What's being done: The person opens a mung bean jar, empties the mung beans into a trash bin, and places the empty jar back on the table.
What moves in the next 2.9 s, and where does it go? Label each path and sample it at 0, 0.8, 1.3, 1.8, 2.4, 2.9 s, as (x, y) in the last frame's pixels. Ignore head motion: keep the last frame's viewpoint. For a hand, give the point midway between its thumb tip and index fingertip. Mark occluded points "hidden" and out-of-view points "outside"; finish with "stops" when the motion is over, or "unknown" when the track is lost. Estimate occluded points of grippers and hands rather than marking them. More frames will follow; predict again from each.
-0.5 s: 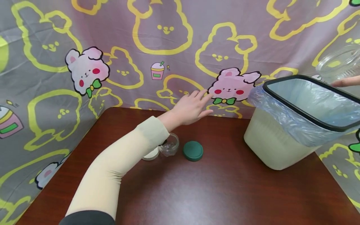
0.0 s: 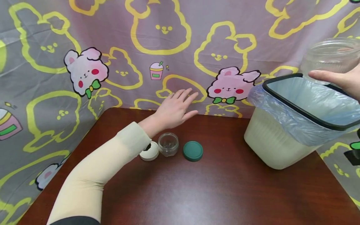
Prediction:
empty clear glass jar: hidden (254, 103) (225, 133) (220, 142) (217, 147) (217, 147)
left hand: (197, 103) (172, 119) (159, 123) (143, 126) unknown

